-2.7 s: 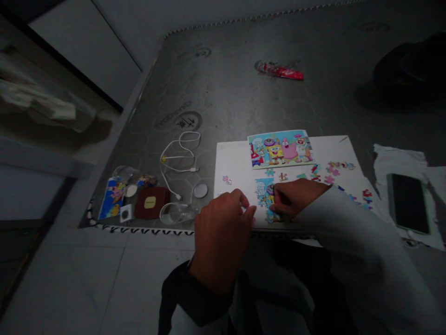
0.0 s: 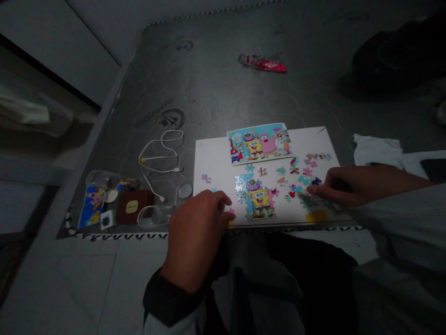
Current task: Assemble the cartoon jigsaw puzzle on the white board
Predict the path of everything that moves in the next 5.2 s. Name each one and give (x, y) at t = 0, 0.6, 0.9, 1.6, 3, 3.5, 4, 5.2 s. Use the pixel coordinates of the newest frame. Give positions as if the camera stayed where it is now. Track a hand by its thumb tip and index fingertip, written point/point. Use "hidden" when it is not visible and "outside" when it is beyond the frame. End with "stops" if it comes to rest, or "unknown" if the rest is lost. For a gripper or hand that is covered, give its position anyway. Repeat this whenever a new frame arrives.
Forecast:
left hand: (227, 214)/(227, 206) (232, 201)/(230, 203) (227, 201)/(224, 207) (225, 202)/(221, 200) (232, 205)/(229, 200) (229, 204)/(226, 199) stops
right hand: (310, 186)/(330, 195) (338, 178)/(355, 189) (341, 180)/(358, 187) (327, 170)/(336, 173) (288, 173)/(281, 160) (288, 172)/(276, 152) (287, 175)/(278, 158) (258, 177)/(252, 159)

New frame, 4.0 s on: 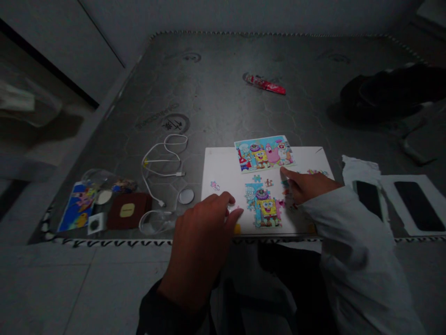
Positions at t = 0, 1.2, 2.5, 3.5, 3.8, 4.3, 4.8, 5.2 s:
left hand: (236, 211)/(231, 207) (236, 212)/(231, 212) (241, 199)/(242, 197) (239, 196)/(236, 204) (239, 196)/(235, 204) (231, 191)/(226, 194) (204, 197)/(205, 197) (195, 203)/(205, 199)
right hand: (289, 187)/(280, 171) (264, 187)/(257, 170) (262, 185)/(260, 185) (251, 193)/(253, 191) (250, 193)/(253, 191) (249, 193)/(253, 192) (250, 192)/(253, 192) (259, 189)/(261, 188)

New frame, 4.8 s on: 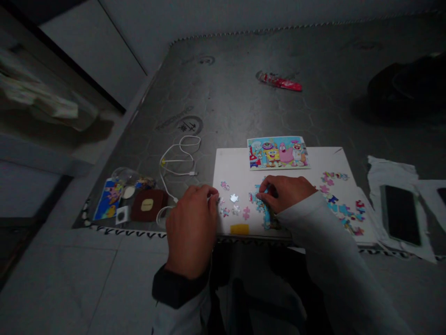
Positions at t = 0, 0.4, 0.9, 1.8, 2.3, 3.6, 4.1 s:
light blue jigsaw piece: hidden hidden (299, 186) (296, 186) (297, 185) (255, 189) (256, 190)
left hand: (214, 197)/(215, 196) (206, 202)/(215, 199) (225, 209)/(232, 209) (243, 207)/(242, 209) (239, 207)/(239, 207) (250, 187)/(247, 191) (249, 188)/(246, 191)
right hand: (260, 194)/(264, 194) (269, 191)/(272, 190) (314, 180)/(320, 180) (301, 190)/(299, 183) (299, 188)/(300, 184) (261, 193)/(262, 190) (260, 194)/(262, 191)

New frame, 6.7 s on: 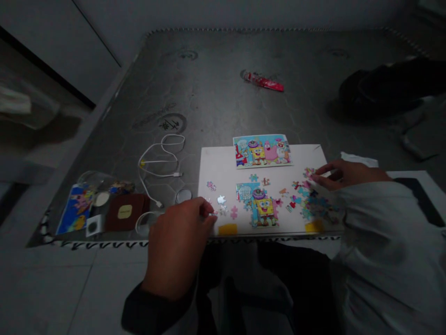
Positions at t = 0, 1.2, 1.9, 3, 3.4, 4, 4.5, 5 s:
red and teal jigsaw piece: (295, 184) (291, 183) (282, 181) (244, 196) (245, 196) (243, 199) (240, 200) (239, 201)
left hand: (209, 217)/(208, 216) (215, 208)/(214, 208) (216, 207)/(216, 206) (237, 200)/(234, 196) (238, 197)/(238, 198) (236, 199)/(236, 203) (234, 204)/(234, 210) (231, 202)/(232, 208)
right hand: (311, 173)/(318, 174) (292, 185)/(296, 185) (285, 183)/(283, 178) (249, 191)/(248, 194) (248, 195)/(248, 197) (247, 196)/(249, 199) (249, 195)/(252, 197) (243, 199)/(245, 200)

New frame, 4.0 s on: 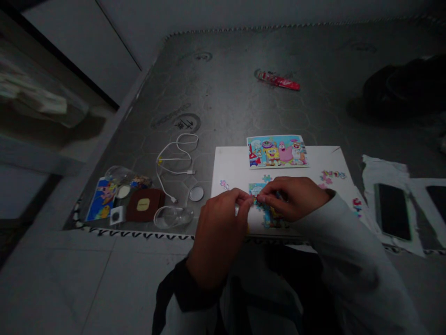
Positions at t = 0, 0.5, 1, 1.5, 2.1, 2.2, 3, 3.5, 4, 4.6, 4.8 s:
left hand: (249, 199)/(249, 203) (246, 203)/(246, 210) (244, 201)/(244, 207) (250, 195)/(252, 198) (249, 199)/(249, 203) (251, 203)/(248, 208) (248, 204)/(242, 211) (248, 203)/(243, 212) (251, 203)/(245, 212) (238, 201)/(233, 210) (234, 201)/(229, 209)
right hand: (260, 196)/(261, 200) (262, 195)/(264, 197) (256, 199)/(258, 200) (252, 203)/(256, 204) (264, 191)/(263, 191) (267, 191)/(267, 191) (259, 197)/(262, 196) (259, 197)/(262, 196) (259, 197)/(263, 198) (258, 199)/(260, 200) (256, 200)/(258, 199)

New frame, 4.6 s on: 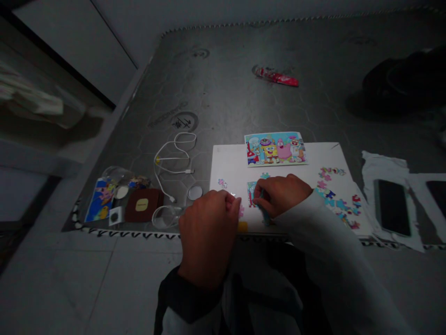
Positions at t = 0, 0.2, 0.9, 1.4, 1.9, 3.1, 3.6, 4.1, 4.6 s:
left hand: (236, 200)/(231, 209) (232, 200)/(228, 208) (225, 203)/(223, 205) (211, 195)/(207, 196) (218, 216)/(219, 208) (212, 221)/(216, 213) (219, 220)/(224, 216) (221, 220)/(219, 213) (220, 220)/(220, 216)
right hand: (257, 198)/(258, 198) (255, 198)/(257, 198) (284, 193)/(284, 190) (282, 193)/(282, 190) (282, 195)/(281, 191) (280, 194)/(280, 191) (281, 194)/(281, 192) (304, 186)/(305, 184) (325, 188)/(331, 187)

